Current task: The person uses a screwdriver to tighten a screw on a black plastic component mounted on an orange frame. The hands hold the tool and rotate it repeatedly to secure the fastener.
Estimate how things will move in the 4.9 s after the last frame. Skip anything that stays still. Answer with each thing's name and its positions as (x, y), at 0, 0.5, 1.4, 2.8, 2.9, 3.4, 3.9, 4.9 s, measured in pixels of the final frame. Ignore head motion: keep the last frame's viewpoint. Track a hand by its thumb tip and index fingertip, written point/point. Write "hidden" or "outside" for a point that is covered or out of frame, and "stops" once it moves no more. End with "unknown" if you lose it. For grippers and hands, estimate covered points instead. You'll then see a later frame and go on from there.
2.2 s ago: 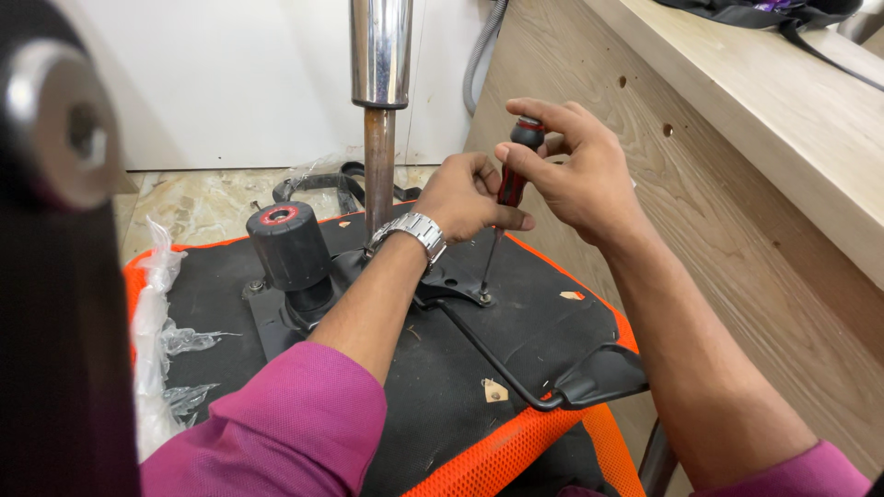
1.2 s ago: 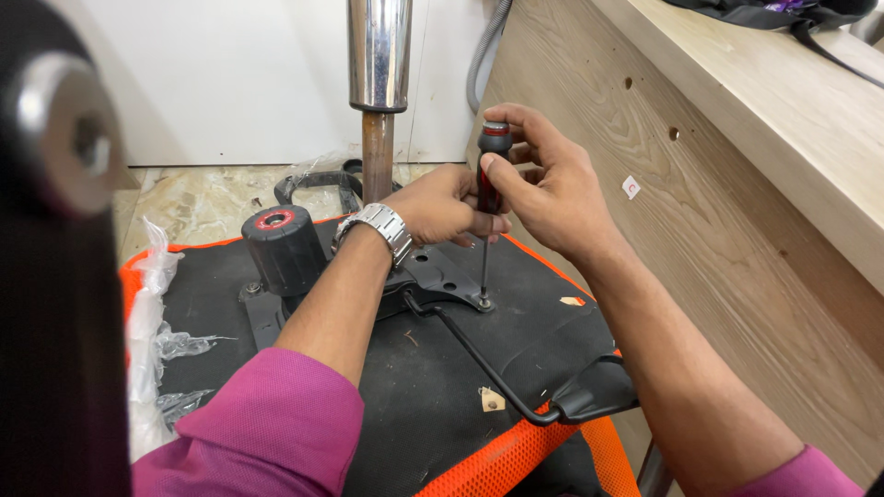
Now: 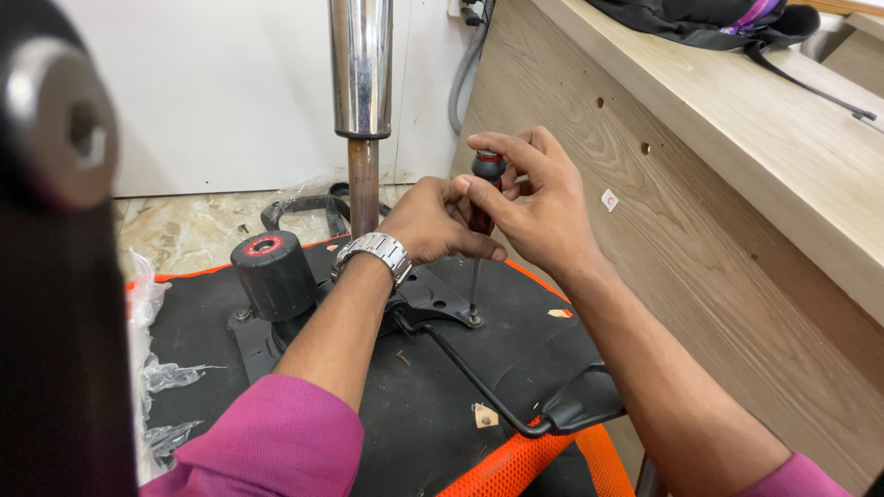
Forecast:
left hand: (497, 258)/(472, 233) (498, 252)/(488, 225) (498, 250)/(485, 224) (495, 237)/(495, 217) (493, 230)/(496, 216) (499, 242)/(492, 218) (497, 240)/(488, 219) (490, 228)/(489, 211)
right hand: (465, 184)/(473, 145) (478, 178)/(485, 137) (470, 181)/(490, 127) (466, 188)/(483, 125) (476, 188)/(482, 137) (470, 182)/(473, 141) (466, 176)/(482, 133) (464, 190)/(477, 126)

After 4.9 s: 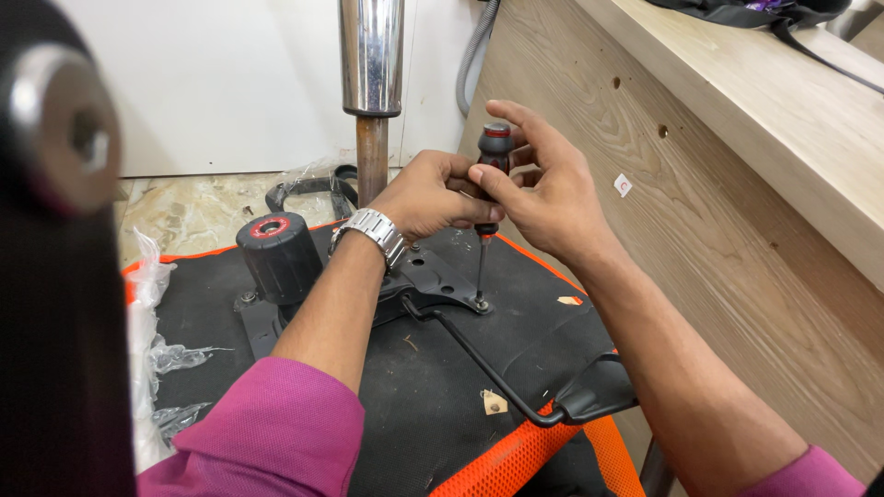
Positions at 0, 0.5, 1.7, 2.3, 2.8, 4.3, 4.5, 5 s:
red and black screwdriver: (489, 204) (493, 205) (492, 207) (487, 205) (496, 202) (508, 204) (523, 196) (523, 199)
left hand: (501, 212)/(500, 195) (505, 225)/(493, 199) (519, 226)/(500, 199) (493, 226)/(496, 203) (503, 211)/(518, 214) (470, 297)/(487, 282) (482, 298)/(479, 289) (484, 299)/(486, 286)
right hand: (476, 172)/(490, 105) (476, 172)/(488, 115) (468, 167)/(492, 120) (479, 163)/(487, 122) (494, 168)/(499, 116) (509, 160)/(531, 114) (528, 145)/(549, 95) (522, 150)/(545, 111)

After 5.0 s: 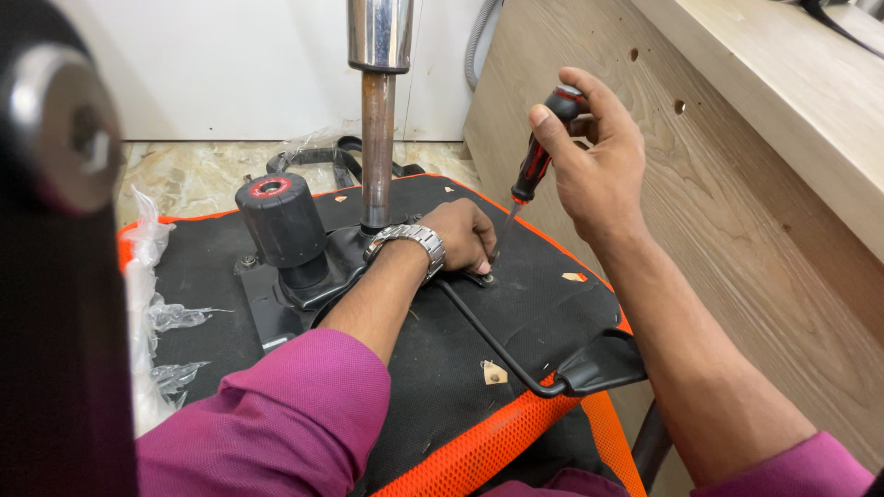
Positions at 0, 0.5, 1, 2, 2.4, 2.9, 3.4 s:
red and black screwdriver: (532, 168) (531, 169) (515, 169) (503, 174) stops
left hand: (486, 272)/(489, 259) (483, 271)/(493, 258) (480, 271)/(488, 262) (516, 212)/(505, 187) (503, 187)/(506, 169) (516, 198)/(508, 174) (516, 201)/(505, 174)
right hand: (534, 116)/(560, 75) (534, 115)/(566, 73) (521, 122)/(528, 71) (487, 138)/(512, 80) (488, 133)/(509, 69) (490, 129)/(515, 66) (490, 121)/(509, 82)

